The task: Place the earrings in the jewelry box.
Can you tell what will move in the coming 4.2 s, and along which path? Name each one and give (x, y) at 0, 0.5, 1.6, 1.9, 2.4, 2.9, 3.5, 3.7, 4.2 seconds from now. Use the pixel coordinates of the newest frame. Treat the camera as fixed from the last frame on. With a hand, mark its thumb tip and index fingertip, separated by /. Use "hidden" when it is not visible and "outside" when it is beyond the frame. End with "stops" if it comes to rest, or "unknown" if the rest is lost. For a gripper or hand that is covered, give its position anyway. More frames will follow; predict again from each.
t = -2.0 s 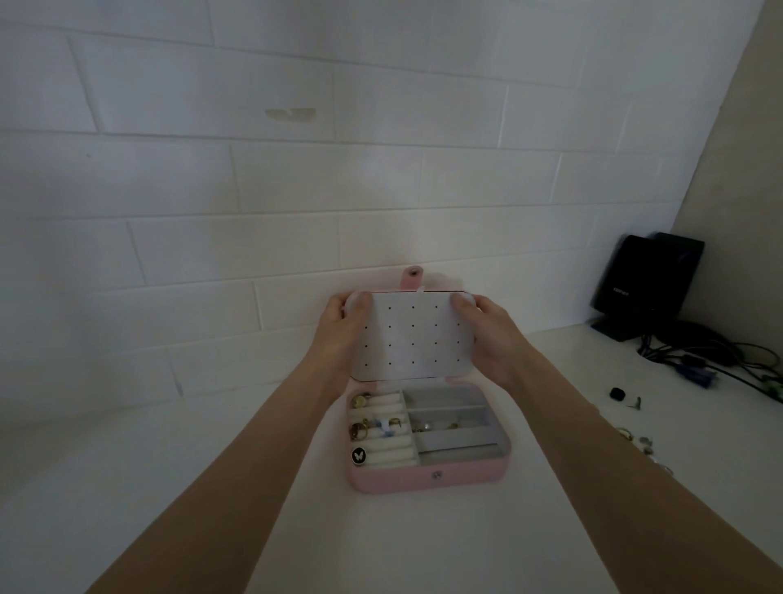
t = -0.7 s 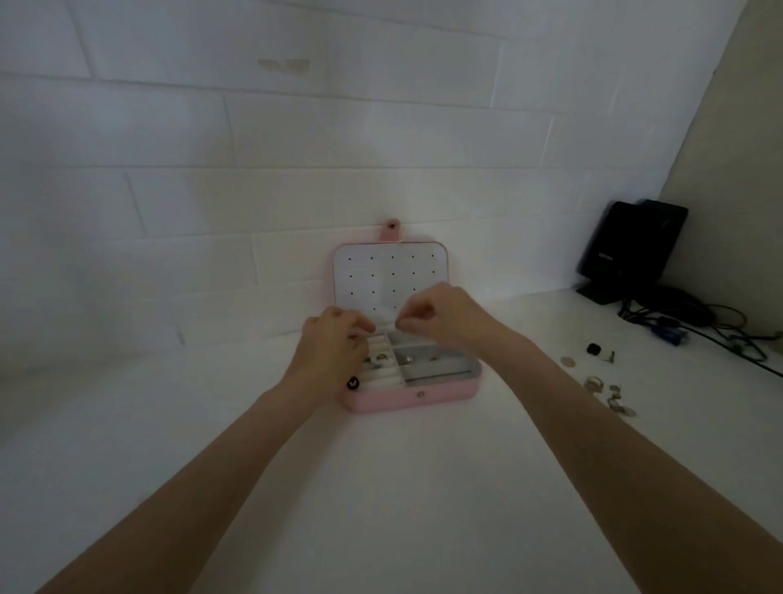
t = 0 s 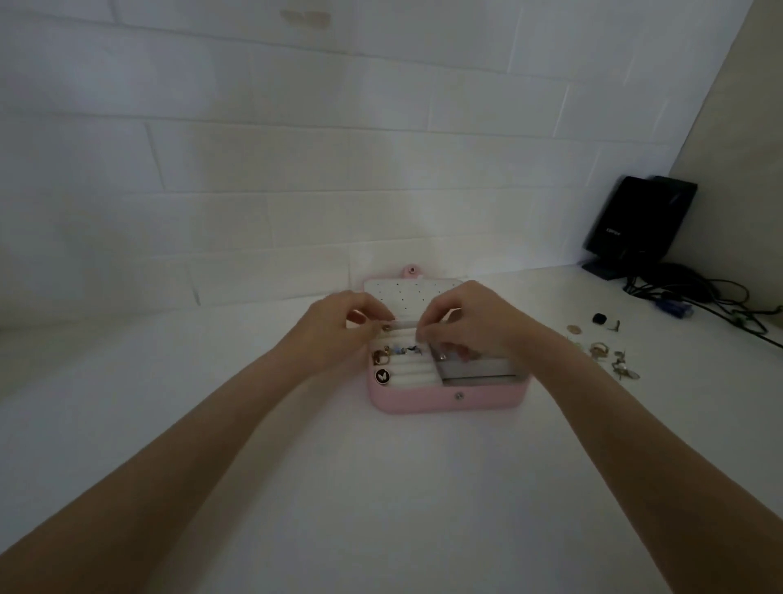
small blue earring: (414, 349) (418, 309) (462, 330) (462, 342) (462, 342) (462, 342) (462, 342) (462, 342) hidden
black clover earring: (456, 309) (456, 309) (456, 309) (456, 309) (475, 357) (442, 313) (416, 292) (397, 297) (387, 314)
left hand: (382, 321)/(395, 319) (414, 361)/(418, 335) (424, 383)/(428, 333) (423, 385)/(429, 335) (423, 383)/(427, 334) (435, 326)/(434, 311) (420, 295)/(419, 300) (410, 301)/(408, 306) (389, 332)/(401, 327)
right hand: (415, 338)/(416, 341) (419, 305)/(428, 303) (460, 328)/(467, 330) (472, 352)/(481, 343) (467, 352)/(481, 341) (439, 318)/(434, 325) (421, 295)/(413, 289) (412, 309)/(405, 298) (407, 334)/(401, 325)

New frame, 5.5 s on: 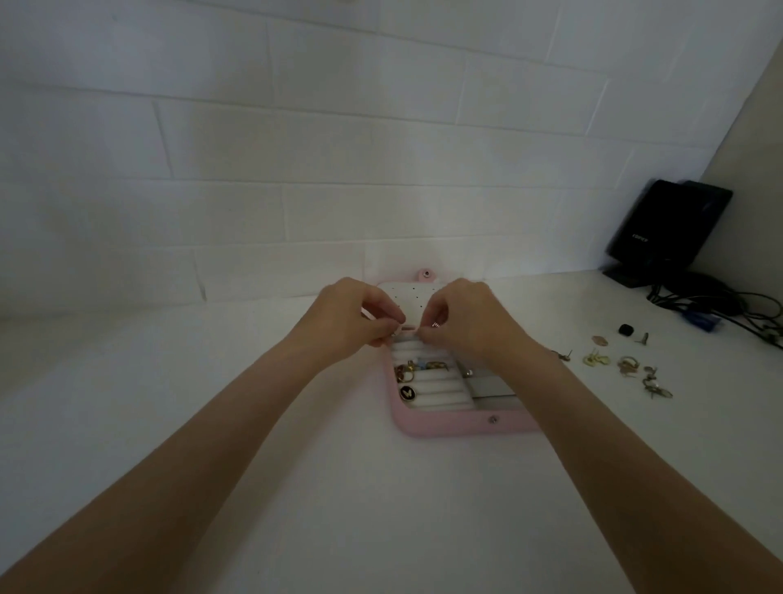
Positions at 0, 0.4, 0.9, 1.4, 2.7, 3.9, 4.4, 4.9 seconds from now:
round black butterfly earring: hidden hidden (407, 336) (403, 326) (404, 346) (398, 349) stops
left hand: (393, 324)/(404, 323) (405, 325)/(409, 322) (400, 342)/(415, 320) (400, 322)/(409, 312) (406, 338)/(402, 331) (403, 337)/(403, 330) (400, 344)/(401, 334) (415, 341)/(401, 332)
right hand: (417, 327)/(420, 330) (434, 368)/(437, 366) (433, 328)/(419, 333) (401, 325)/(396, 318) (404, 340)/(406, 341) (413, 349)/(408, 343) (412, 343)/(407, 331) (406, 343)/(415, 339)

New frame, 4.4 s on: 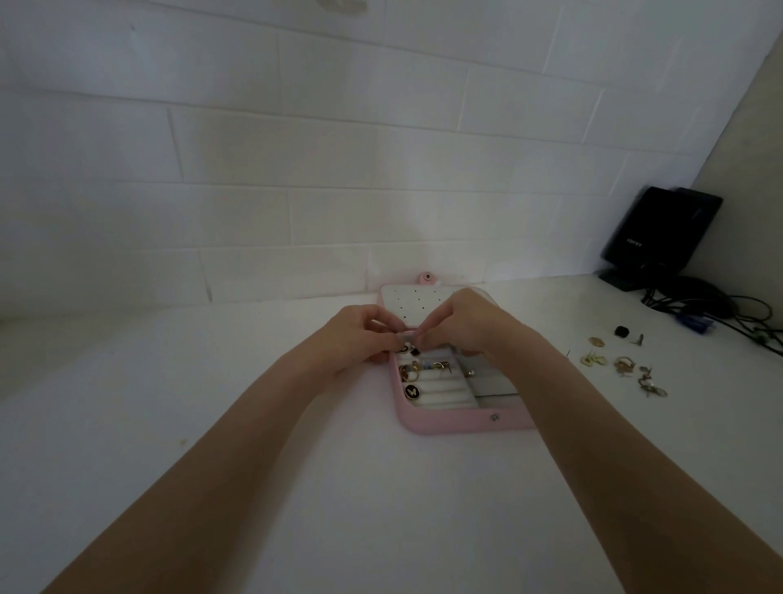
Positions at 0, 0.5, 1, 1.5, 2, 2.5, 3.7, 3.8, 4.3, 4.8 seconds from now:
black clover earring: (415, 352) (415, 348) (444, 408) stops
red and gold earring: (442, 366) (442, 366) (438, 342) (435, 317) (427, 313) (433, 309) (417, 347) (417, 348) (415, 349) (433, 374)
left hand: (403, 344)/(405, 334) (418, 341)/(404, 333) (398, 312)/(410, 312) (429, 322)/(435, 318) (425, 314)/(428, 316) (412, 318)/(413, 312) (415, 348)/(417, 334) (415, 348)/(417, 335) (410, 345)/(413, 330) (428, 412)/(432, 390)
right hand: (415, 343)/(410, 332) (410, 343)/(419, 339) (433, 365)/(432, 359) (439, 319)/(437, 322) (432, 315)/(423, 305) (435, 320)/(433, 311) (419, 348)/(413, 344) (422, 350)/(412, 346) (429, 353)/(416, 334) (455, 410)/(437, 391)

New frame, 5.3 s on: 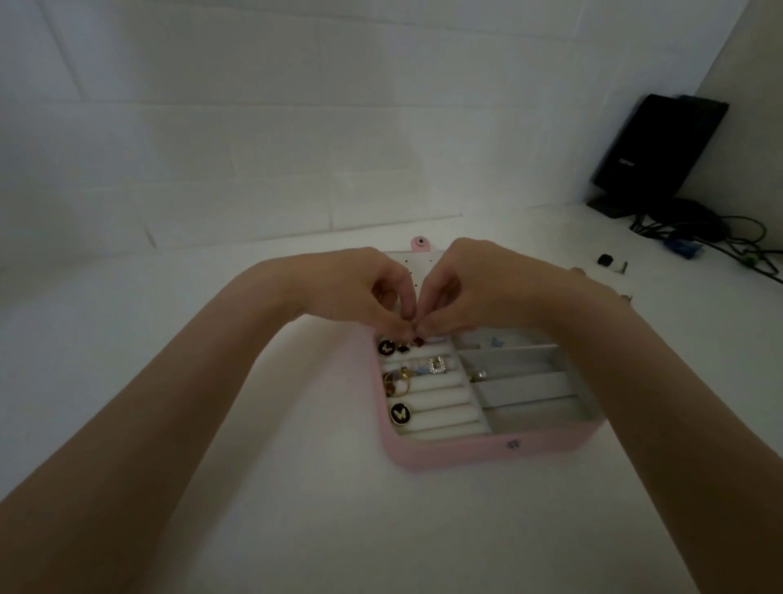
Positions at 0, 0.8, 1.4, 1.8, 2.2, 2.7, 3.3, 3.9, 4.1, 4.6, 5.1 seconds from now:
square silver earring: (438, 365) (438, 365) (438, 365) (437, 365) (429, 320) (434, 297) (436, 274) (482, 313) (480, 330) hidden hidden
gold pearl earring: (478, 375) (478, 375) (478, 375) (478, 375) (478, 375) (478, 375) (478, 375) (478, 375) (478, 375) (478, 374) (483, 325)
left hand: (420, 339)/(413, 323) (418, 334)/(417, 324) (406, 345)/(417, 324) (414, 331)/(418, 324) (413, 317)/(420, 317) (439, 306)/(437, 303) (432, 268)/(428, 285) (460, 296)/(463, 297) (450, 313)/(459, 312) (444, 324)/(447, 318) (460, 310)/(470, 305)
right hand: (418, 333)/(412, 331) (407, 346)/(409, 338) (417, 346)/(414, 337) (420, 379)/(417, 365) (430, 324)/(420, 321) (434, 298)/(429, 295) (446, 283)/(438, 281) (484, 319)/(479, 314) (483, 335)/(478, 332) (474, 366)/(505, 369) (471, 319)/(484, 334)

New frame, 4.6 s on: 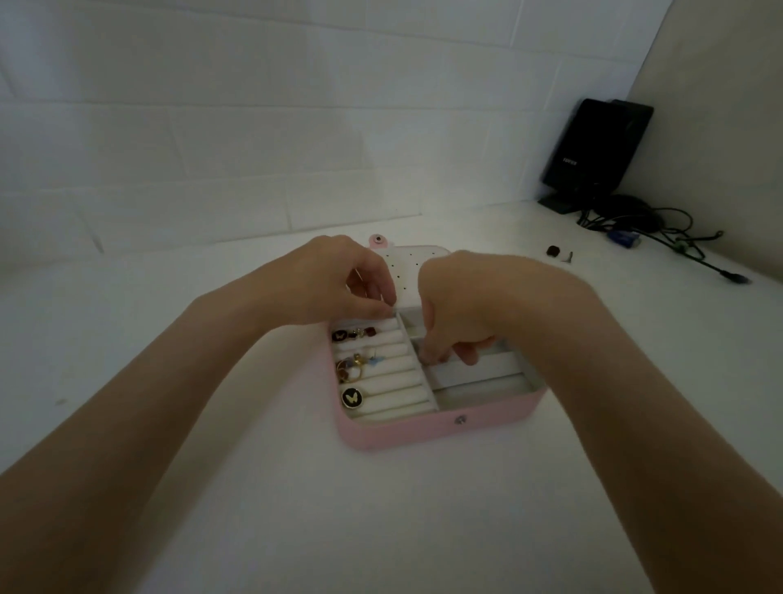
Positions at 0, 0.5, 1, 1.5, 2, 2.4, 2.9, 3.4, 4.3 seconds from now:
gold pearl earring: (427, 356) (429, 308) (415, 288) (426, 294) (435, 325) stops
small blue earring: (373, 360) (373, 360) (373, 360) (373, 360) (373, 360) (370, 356) (378, 299) (380, 294) (406, 259)
left hand: (396, 312)/(398, 306) (407, 296)/(416, 291) (410, 288)/(411, 276) (391, 292)/(392, 283) (369, 321)/(370, 311) (366, 322)/(370, 316) (368, 301)/(373, 300) (385, 281)/(386, 289) (405, 276)/(407, 274)
right hand: (424, 351)/(450, 349) (417, 303)/(431, 318) (401, 280)/(407, 303) (427, 299)/(431, 307) (423, 312)/(424, 306) (373, 351)/(365, 352) (381, 296)/(379, 301) (374, 277)/(373, 274) (405, 256)/(405, 246)

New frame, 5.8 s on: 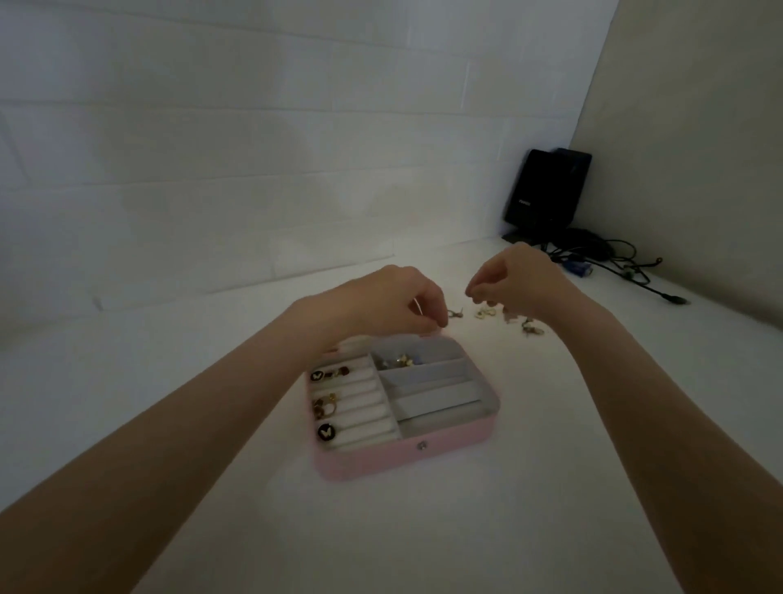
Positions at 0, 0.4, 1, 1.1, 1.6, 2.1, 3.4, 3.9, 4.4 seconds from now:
thin dangling hoop earring: (454, 315) (453, 312) (396, 291) (378, 300) (386, 310) (412, 297) hidden hidden hidden
gold hoop earring: (329, 405) (329, 405) (329, 405) (329, 405) (329, 405) (329, 405) (345, 351) (340, 334) (340, 330)
left hand: (435, 322)/(448, 326) (437, 319)/(449, 322) (398, 295)/(397, 296) (379, 302)/(380, 307) (386, 314)/(392, 321) (381, 313)/(390, 323) (340, 350)/(347, 356) (335, 337)/(336, 338) (341, 338)/(340, 339)
right hand: (472, 290)/(463, 293) (459, 311)/(445, 301) (395, 286)/(390, 283) (373, 291)/(375, 284) (395, 311)/(380, 297) (417, 291)/(411, 285) (353, 350)/(344, 347) (353, 325)/(347, 320) (348, 338)/(339, 322)

